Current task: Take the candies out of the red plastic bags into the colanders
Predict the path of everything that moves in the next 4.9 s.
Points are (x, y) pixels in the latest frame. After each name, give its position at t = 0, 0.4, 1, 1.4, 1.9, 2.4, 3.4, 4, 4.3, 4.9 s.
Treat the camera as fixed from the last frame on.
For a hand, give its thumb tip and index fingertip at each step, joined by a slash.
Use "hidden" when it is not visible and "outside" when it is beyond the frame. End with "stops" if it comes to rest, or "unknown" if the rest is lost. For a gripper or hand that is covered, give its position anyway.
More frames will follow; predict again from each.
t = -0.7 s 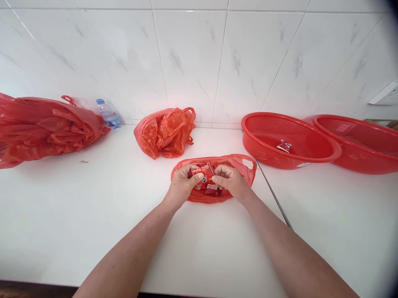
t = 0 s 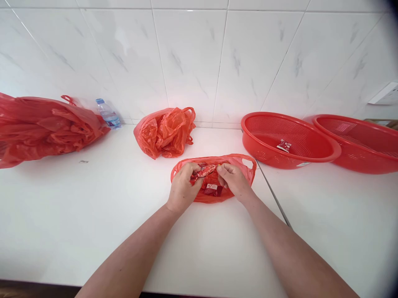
red candy packet with black and white lettering: (205, 171) (208, 173) (205, 174) (196, 166) (203, 173) (206, 178) hidden (207, 181) stops
dark red candy packet with white label: (213, 190) (213, 190) (213, 190) (213, 190) (225, 172) (222, 172) (209, 183) (201, 168) (203, 168) (198, 170)
left hand: (198, 177)/(201, 173) (192, 178)/(206, 172) (203, 179)/(204, 163) (193, 171)/(192, 159) (199, 177)/(202, 169) (205, 177)/(208, 164) (207, 177)/(205, 180) (195, 171)/(198, 172) (197, 175)/(200, 176) (189, 168)/(180, 155)
right hand: (218, 166)/(221, 179) (214, 169)/(215, 175) (210, 176)/(208, 168) (210, 186)/(218, 185) (225, 170)/(224, 173) (222, 169)/(218, 174) (210, 181)/(211, 185) (222, 170)/(224, 164) (222, 174)/(224, 161) (219, 170)/(220, 163)

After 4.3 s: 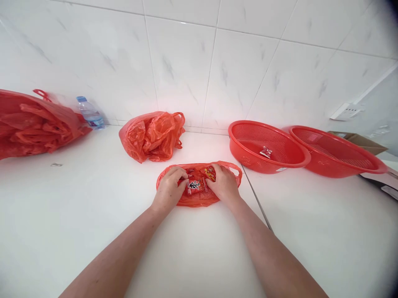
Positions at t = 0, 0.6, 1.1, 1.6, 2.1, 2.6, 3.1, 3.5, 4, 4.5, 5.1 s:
red plastic bag: (199, 185) (199, 185) (193, 187) (195, 195) (202, 212) (201, 218) (204, 211) (202, 207) (205, 201) (201, 185) (202, 191)
left hand: (185, 179)/(188, 181) (177, 173)/(168, 159) (168, 173)/(164, 161) (147, 161)/(145, 144) (192, 181)/(195, 183) (205, 194)/(213, 186) (196, 185)/(200, 189) (192, 182)/(193, 187) (197, 184)/(197, 188) (174, 169)/(174, 173) (191, 190)/(181, 160)
right hand: (209, 179)/(211, 166) (206, 175)/(207, 168) (225, 171)/(235, 164) (266, 160)/(261, 161) (209, 181)/(201, 167) (197, 183)/(193, 187) (211, 176)/(196, 175) (204, 190)/(200, 176) (212, 184)/(205, 180) (237, 172)/(239, 168) (220, 175)/(217, 176)

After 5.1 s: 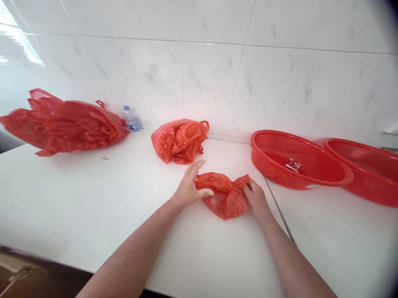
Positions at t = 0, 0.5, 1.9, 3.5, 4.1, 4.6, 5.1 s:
red plastic bag: (223, 196) (161, 188) (108, 182) stops
red plastic bag: hidden hidden (208, 168) (212, 176) (223, 192) (227, 183) (216, 183)
left hand: (213, 193)/(205, 164) (149, 178)/(158, 174) (177, 152)/(171, 144) (201, 172)/(201, 170) (207, 178)/(202, 156) (213, 181)/(210, 186) (189, 160)/(189, 161)
right hand: (242, 183)/(238, 184) (230, 184)/(226, 189) (225, 180)/(221, 173) (248, 181)/(239, 181) (251, 180)/(248, 186) (236, 191)/(232, 180) (238, 193)/(238, 197)

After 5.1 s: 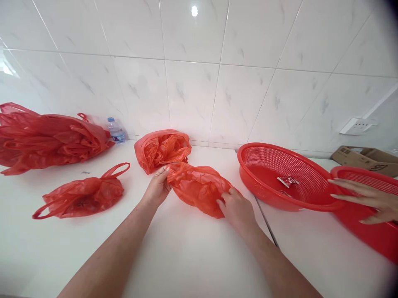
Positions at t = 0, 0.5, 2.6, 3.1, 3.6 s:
left hand: (172, 169)/(173, 169) (177, 171)/(179, 169) (180, 176)/(183, 173) (176, 175)/(182, 172) (174, 174)/(180, 172)
right hand: (221, 197)/(223, 201) (208, 204)/(206, 202) unknown

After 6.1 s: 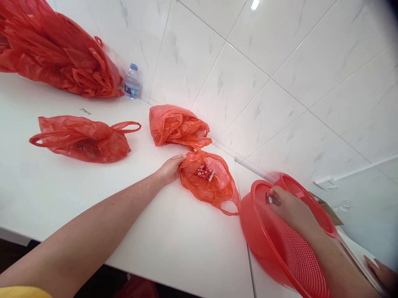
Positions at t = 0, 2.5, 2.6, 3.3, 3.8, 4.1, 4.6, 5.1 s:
red plastic bag: (208, 179) (207, 179) (208, 179) (205, 178) (209, 181) (218, 168) (217, 171) (206, 177)
small dark red and white candy packet: (271, 199) (200, 182) (200, 182) (200, 182) (200, 182) hidden hidden hidden
left hand: (191, 159)/(194, 159) (189, 159)/(192, 158) (189, 159)/(192, 158) (190, 158)/(192, 158) (189, 158)/(192, 157) (186, 151)/(191, 152) (184, 149)/(195, 147) unknown

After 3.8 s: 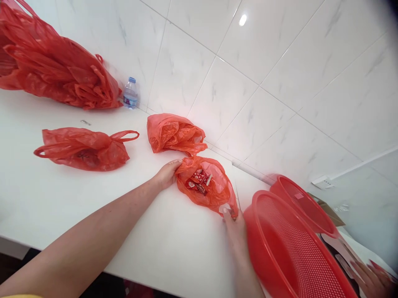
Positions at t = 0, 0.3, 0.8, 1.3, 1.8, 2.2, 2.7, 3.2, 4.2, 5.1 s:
red plastic bag: (206, 185) (214, 172) (213, 175) (202, 181) (206, 193) (203, 202) (207, 201) (204, 203) (205, 197) (207, 187)
left hand: (186, 163)/(189, 163) (183, 157)/(187, 157) (181, 155)/(191, 152) unknown
right hand: (225, 207)/(229, 207) (262, 177)/(258, 177) (233, 181)/(262, 173) (222, 175)/(221, 170) (246, 180)/(221, 181) (203, 191)/(207, 175) (215, 184)/(210, 191) (209, 195)/(204, 185) (216, 190)/(214, 182) (230, 192)/(232, 189)

